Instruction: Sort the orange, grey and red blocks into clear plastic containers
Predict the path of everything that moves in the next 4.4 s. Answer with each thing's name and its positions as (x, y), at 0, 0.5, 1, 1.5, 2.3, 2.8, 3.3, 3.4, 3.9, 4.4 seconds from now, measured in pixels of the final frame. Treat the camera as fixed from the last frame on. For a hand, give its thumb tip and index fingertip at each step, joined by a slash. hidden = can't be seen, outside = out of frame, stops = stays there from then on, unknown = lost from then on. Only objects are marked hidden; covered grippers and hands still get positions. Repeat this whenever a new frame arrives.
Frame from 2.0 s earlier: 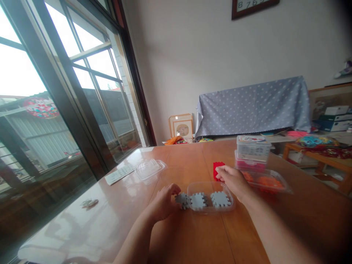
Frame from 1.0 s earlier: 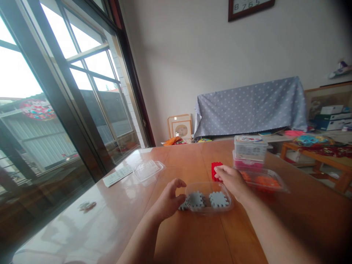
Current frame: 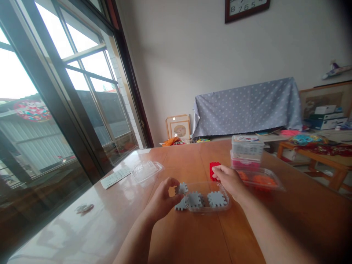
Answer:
grey toothed block: (181, 189) (210, 193) (212, 196) stops
grey toothed block: (181, 205) (181, 204) (180, 203) (180, 203) (185, 188) (192, 197) (192, 197) (192, 197) (192, 196) (185, 194)
left hand: (180, 196)/(179, 188) (211, 201)/(210, 191) (202, 189)/(203, 184) (176, 212)/(180, 195) (185, 197)/(182, 184) (190, 204)/(188, 190) (198, 215)/(191, 191) (198, 215)/(192, 192) (195, 211)/(196, 201) (186, 199)/(187, 191)
right hand: (214, 168)/(213, 173) (214, 167)/(212, 172) (214, 167)/(212, 172) (212, 169)/(211, 174) (212, 170)/(211, 174) (209, 172)/(210, 177) (212, 174)/(212, 178) (212, 176)/(213, 179) (215, 183)/(212, 184) (211, 180)/(209, 182)

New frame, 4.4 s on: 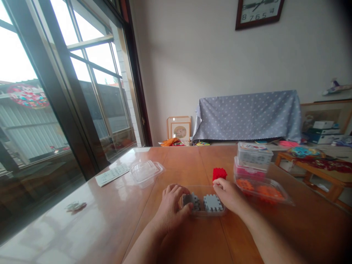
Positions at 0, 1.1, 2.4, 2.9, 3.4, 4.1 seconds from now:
grey toothed block: (190, 200) (190, 191) hidden hidden (211, 201) (211, 201)
left hand: (190, 207)/(191, 198) (196, 197)/(194, 189) (219, 209)/(215, 193) (219, 208)/(216, 197) (204, 196)/(203, 187) (187, 202)/(190, 197)
right hand: (216, 187)/(213, 189) (217, 184)/(216, 190) (219, 184)/(220, 190) (218, 183)/(219, 190) (216, 183)/(218, 189) (218, 188)/(219, 194)

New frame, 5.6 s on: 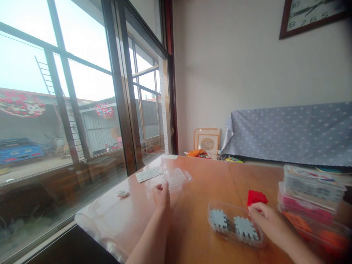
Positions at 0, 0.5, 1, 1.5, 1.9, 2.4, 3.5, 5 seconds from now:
large clear plastic lid: (164, 180) (166, 181) (221, 199) (233, 212) (236, 218) (234, 217) (235, 219) (231, 216)
left hand: (166, 182)/(162, 185) (169, 183)/(166, 184) (203, 197)/(199, 196) (211, 206)/(205, 204) (214, 209)/(207, 210) (213, 203)/(209, 208) (214, 206)/(208, 211) (214, 206)/(209, 211)
right hand: (251, 208)/(250, 215) (255, 202)/(255, 207) (259, 193)/(253, 199) (249, 207)/(247, 204) (248, 207)/(245, 204) (248, 207)/(245, 208) (246, 206)/(249, 214) (249, 206)/(256, 217)

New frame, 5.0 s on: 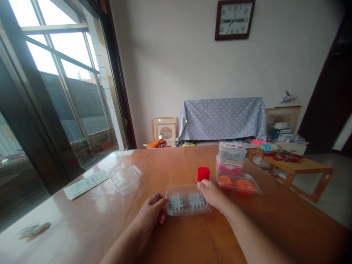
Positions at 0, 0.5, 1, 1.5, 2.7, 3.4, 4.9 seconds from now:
grey toothed block: (196, 199) (201, 192) (246, 182) (250, 179) hidden hidden hidden
clear plastic container: (187, 202) (192, 195) (236, 182) (241, 178) stops
large clear plastic lid: (186, 198) (190, 190) (234, 177) (239, 173) stops
empty clear plastic container: (125, 181) (125, 181) (125, 181) (125, 181) (125, 181) (120, 181) (150, 194)
small clear plastic lid: (126, 176) (126, 176) (126, 176) (126, 176) (126, 176) (121, 176) (140, 184)
left hand: (170, 197)/(166, 203) (174, 191)/(170, 197) (218, 175)/(212, 181) (226, 169)/(223, 175) (189, 182)/(187, 187) (131, 191)/(131, 187) (168, 187)/(169, 186)
right hand: (199, 183)/(203, 192) (209, 179)/(207, 178) (265, 171)/(261, 170) (270, 174)/(265, 173) (230, 187)/(228, 190) (194, 196)/(197, 203) (192, 196)/(195, 204)

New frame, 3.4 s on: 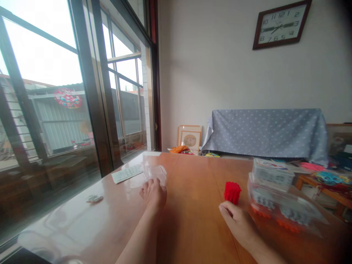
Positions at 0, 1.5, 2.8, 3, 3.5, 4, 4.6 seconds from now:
empty clear plastic container: (154, 176) (179, 193) (182, 192) (183, 191) (187, 195) (193, 200) (199, 200)
small clear plastic lid: (155, 172) (170, 182) (156, 182) stops
left hand: (161, 187)/(160, 183) (196, 191)/(196, 191) (185, 187)/(180, 187) (194, 197)/(188, 199) (197, 207)/(201, 205) (207, 213)/(213, 210) (211, 215)/(218, 213)

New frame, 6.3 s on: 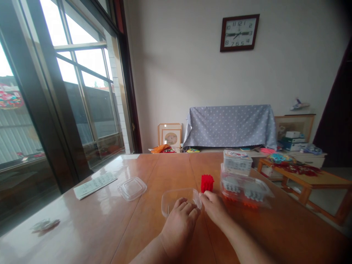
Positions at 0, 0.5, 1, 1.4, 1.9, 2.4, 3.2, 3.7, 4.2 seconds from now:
empty clear plastic container: (181, 202) (182, 202) (182, 202) (183, 202) (186, 205) (192, 205) (202, 215) stops
left hand: (197, 215)/(201, 215) (197, 216)/(203, 216) (196, 216)/(203, 216) (196, 217)/(204, 215) (176, 194)/(176, 190) (181, 194)/(179, 191) (199, 195)/(194, 173) (206, 197)/(201, 171) unknown
right hand: (201, 193)/(207, 203) (201, 194)/(208, 204) (202, 193)/(208, 203) (202, 194)/(209, 203) (205, 193)/(206, 203) (209, 187)/(214, 200) (227, 178)/(225, 189) stops

